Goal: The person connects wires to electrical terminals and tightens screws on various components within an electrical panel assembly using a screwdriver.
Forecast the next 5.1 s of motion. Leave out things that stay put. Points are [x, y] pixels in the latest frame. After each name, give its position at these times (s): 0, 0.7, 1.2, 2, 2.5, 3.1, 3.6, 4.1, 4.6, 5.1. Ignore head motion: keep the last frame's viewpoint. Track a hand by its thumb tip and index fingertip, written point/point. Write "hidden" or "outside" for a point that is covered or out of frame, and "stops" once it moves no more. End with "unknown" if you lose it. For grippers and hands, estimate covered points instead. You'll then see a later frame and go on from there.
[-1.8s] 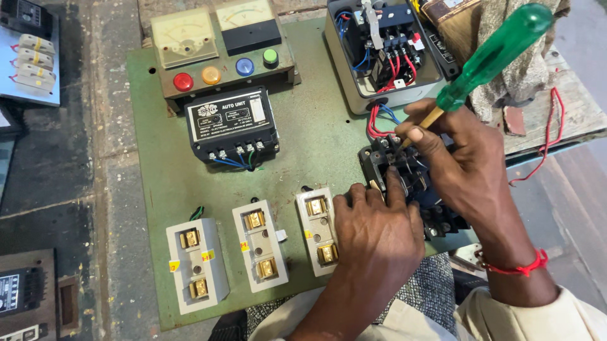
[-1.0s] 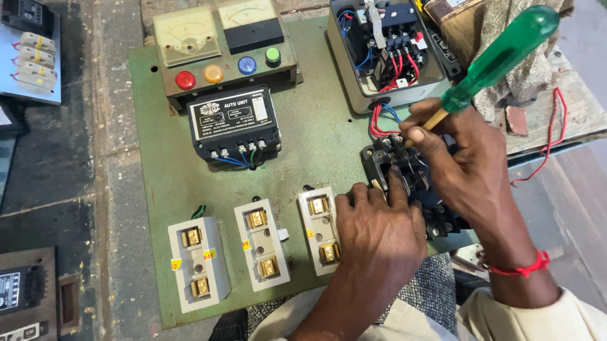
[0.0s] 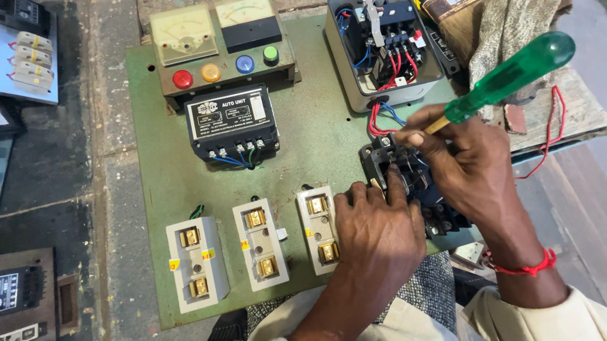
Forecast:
green-handled screwdriver: [476, 100] [472, 86] [482, 89] [476, 95] [446, 88] [487, 71] [467, 82] [468, 85] [469, 89] [465, 90]
left hand: [418, 207]/[388, 171] [419, 206]/[388, 171] [417, 205]/[387, 169] [425, 196]/[399, 157] [440, 112]/[427, 117] [443, 128]/[451, 111] [436, 128]/[438, 111] [421, 133]/[436, 111] [428, 133]/[440, 120] [428, 136]/[439, 114]
right hand: [412, 136]/[415, 129] [409, 129]/[418, 126] [425, 127]/[417, 123] [414, 132]/[419, 129] [422, 146]/[418, 128] [563, 18]/[541, 78] outside/[492, 56] outside/[510, 74] [537, 23]/[525, 76] outside/[508, 69]

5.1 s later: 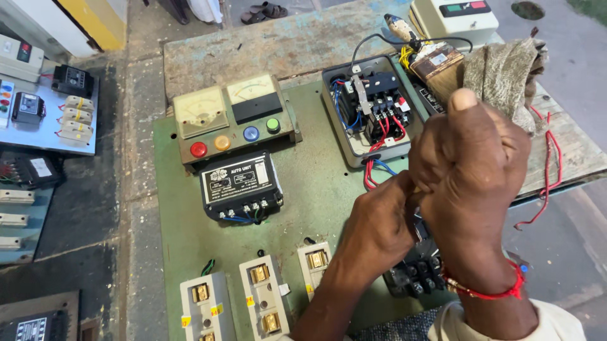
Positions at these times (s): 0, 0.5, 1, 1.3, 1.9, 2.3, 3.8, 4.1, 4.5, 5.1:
green-handled screwdriver: [436, 170] [434, 173] [438, 172] [443, 172] [445, 167] [444, 174] [436, 166] [440, 167] [441, 168] [429, 157]
left hand: [413, 201]/[421, 181] [415, 206]/[424, 194] [433, 179]/[434, 167] [449, 185]/[440, 185] [450, 203]/[441, 200] [444, 196]/[438, 190] [447, 204]/[440, 200] [453, 204]/[443, 203] [447, 196]/[439, 191] [436, 192]/[432, 188]
right hand: [469, 101]/[464, 164] [471, 122]/[472, 181] [463, 94]/[459, 153] [469, 135]/[486, 175] [474, 103]/[468, 177] [463, 159]/[483, 180] [457, 109]/[471, 167] [465, 111]/[470, 175] [471, 123]/[483, 173] [452, 92]/[460, 152]

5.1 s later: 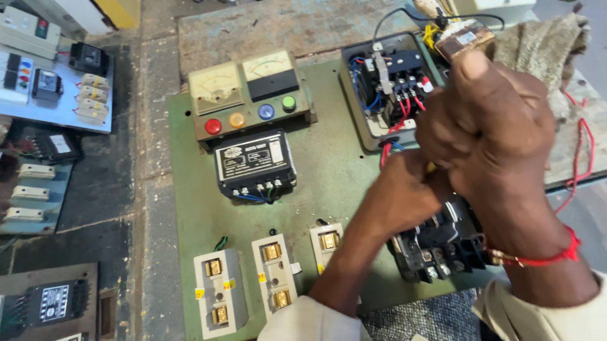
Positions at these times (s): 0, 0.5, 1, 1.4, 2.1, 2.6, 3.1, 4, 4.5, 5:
green-handled screwdriver: [451, 137] [446, 128] [451, 133] [458, 134] [471, 141] [484, 133] [481, 129] [487, 127] [490, 130] [501, 135]
left hand: [455, 177]/[450, 173] [409, 178]/[427, 164] [412, 177]/[425, 162] [412, 176]/[431, 165] [426, 176]/[435, 169] [445, 176]/[446, 168] [429, 174]/[441, 169] [444, 168]/[453, 161] [455, 174]/[456, 163] [445, 176]/[454, 160]
right hand: [485, 60]/[487, 129] [492, 34]/[460, 114] [491, 52]/[480, 117] [494, 60]/[506, 120] [551, 43]/[507, 113] [540, 48]/[518, 117] [536, 46]/[533, 119] [548, 37]/[516, 95] [583, 50]/[521, 101] outside/[554, 121]

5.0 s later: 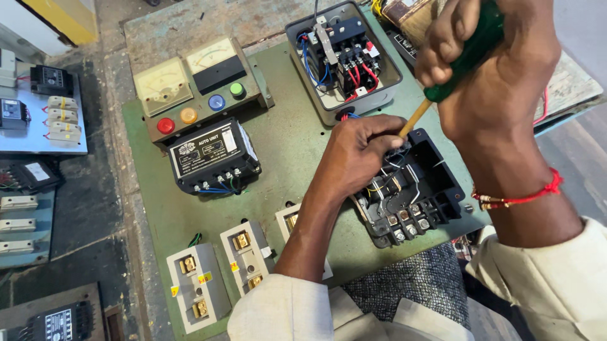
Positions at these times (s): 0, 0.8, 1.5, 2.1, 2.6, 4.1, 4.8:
green-handled screwdriver: [438, 90] [452, 85] [445, 85] [420, 97] [419, 97] [437, 101] [430, 109]
left hand: [399, 141]/[406, 124] [379, 142]/[398, 132] [380, 146]/[396, 133] [382, 149]/[400, 139] [391, 151]/[398, 139] [405, 140]/[414, 135] [398, 148]/[412, 143]
right hand: [528, 3]/[480, 66] outside/[496, 48] outside/[486, 61] [446, 7]/[452, 72] [431, 3]/[433, 67] [459, 43]/[481, 90] [444, 26]/[447, 98]

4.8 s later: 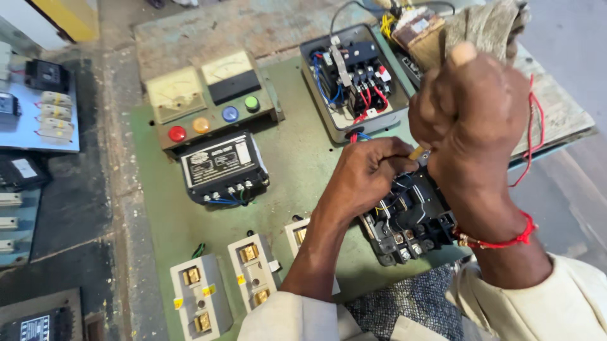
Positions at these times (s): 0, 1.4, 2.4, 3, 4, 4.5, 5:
green-handled screwdriver: [441, 128] [546, 135] [451, 177] [504, 152] [505, 98] [474, 95] [449, 99]
left hand: [403, 162]/[417, 158] [376, 189]/[379, 147] [375, 186]/[365, 153] [374, 190]/[361, 154] [399, 152]/[415, 139] [414, 141]/[411, 143] [415, 142]/[420, 132]
right hand: [470, 51]/[464, 120] outside [433, 182]/[432, 153] [462, 150]/[464, 129] [563, 41]/[535, 63] [519, 30]/[491, 78] [495, 15]/[466, 74]

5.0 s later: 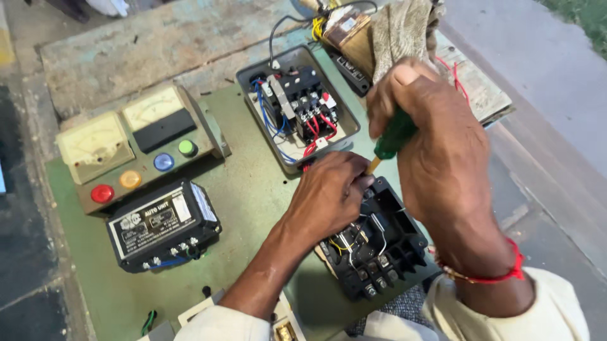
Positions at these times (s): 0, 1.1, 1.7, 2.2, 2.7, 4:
green-handled screwdriver: [389, 144] [393, 145] [405, 139] [490, 128] [455, 138] [392, 116]
left hand: [364, 180]/[368, 168] [368, 168]/[373, 154] [372, 177]/[387, 154] [337, 171]/[347, 152] [341, 189]/[354, 173] [337, 168]/[352, 153]
right hand: [419, 74]/[400, 128] [456, 89]/[387, 121] [477, 56]/[403, 120] outside/[529, 113] [575, 102]/[498, 131] [369, 116]/[369, 98]

